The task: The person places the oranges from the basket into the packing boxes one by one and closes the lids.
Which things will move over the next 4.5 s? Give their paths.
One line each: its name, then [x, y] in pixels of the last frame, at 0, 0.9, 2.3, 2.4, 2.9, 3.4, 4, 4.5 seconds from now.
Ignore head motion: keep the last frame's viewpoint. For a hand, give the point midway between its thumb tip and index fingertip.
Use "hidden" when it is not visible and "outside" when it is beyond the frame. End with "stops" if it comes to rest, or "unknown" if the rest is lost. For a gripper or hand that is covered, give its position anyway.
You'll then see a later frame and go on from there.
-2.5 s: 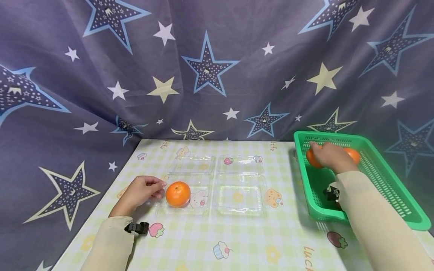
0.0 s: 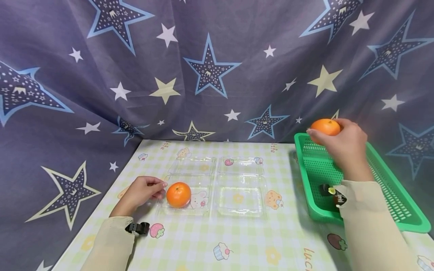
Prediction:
orange: [325, 130] [311, 130] [280, 138] [280, 138] [272, 141] [261, 146] [247, 152] [237, 159]
right hand: [313, 125] [299, 123] [269, 131] [269, 132] [261, 135] [249, 142] [236, 149] [226, 157]

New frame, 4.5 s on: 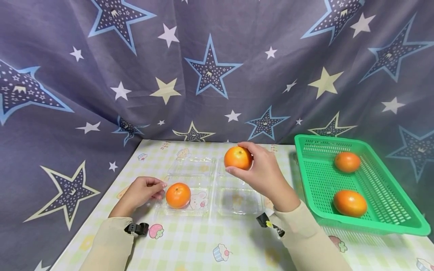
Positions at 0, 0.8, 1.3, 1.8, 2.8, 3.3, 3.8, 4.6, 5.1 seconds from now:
orange: [238, 160] [225, 168] [216, 176] [210, 183] [202, 190] [200, 193] [199, 196] stops
right hand: [227, 158] [214, 167] [206, 175] [201, 183] [194, 191] [192, 194] [191, 196] [191, 197] [193, 199]

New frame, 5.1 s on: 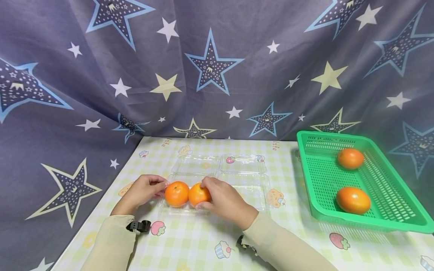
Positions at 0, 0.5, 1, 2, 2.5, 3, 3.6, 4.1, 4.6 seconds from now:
left hand: [165, 183] [165, 183] [165, 183] [164, 183] [165, 183] [161, 181] [158, 180] [156, 174] [168, 168]
right hand: [194, 197] [194, 197] [192, 194] [196, 192] [196, 192] [198, 188] [206, 174] [218, 167] [229, 157]

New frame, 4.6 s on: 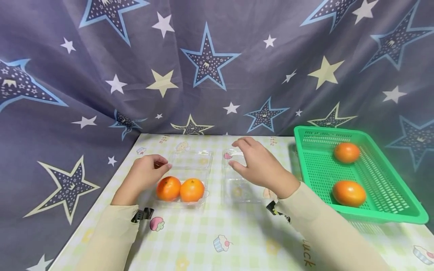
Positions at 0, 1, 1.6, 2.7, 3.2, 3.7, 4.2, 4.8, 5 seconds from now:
left hand: [165, 165] [210, 168] [220, 177] [220, 184] stops
right hand: [226, 153] [259, 141] [277, 140] [304, 143] [314, 146] [318, 157] [322, 175] [328, 193] [330, 196]

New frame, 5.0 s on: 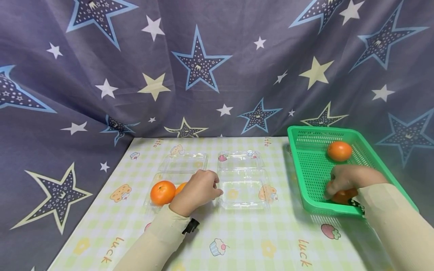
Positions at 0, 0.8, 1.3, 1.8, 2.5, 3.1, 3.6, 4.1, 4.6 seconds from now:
orange: [342, 193] [331, 180] [330, 174] [331, 172] [330, 166] [330, 162] [329, 157] [329, 153] [329, 149]
right hand: [324, 194] [320, 180] [318, 174] [319, 173] [317, 155] [314, 154] [315, 151] [315, 147] [314, 143]

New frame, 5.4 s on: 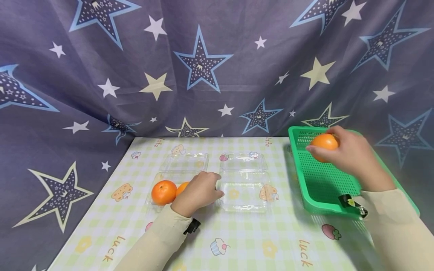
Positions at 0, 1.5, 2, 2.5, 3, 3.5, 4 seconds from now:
orange: [325, 148] [311, 149] [304, 151] [299, 151] [293, 151] [284, 155] [276, 160]
right hand: [310, 142] [297, 141] [290, 143] [284, 145] [279, 145] [268, 150] [261, 156]

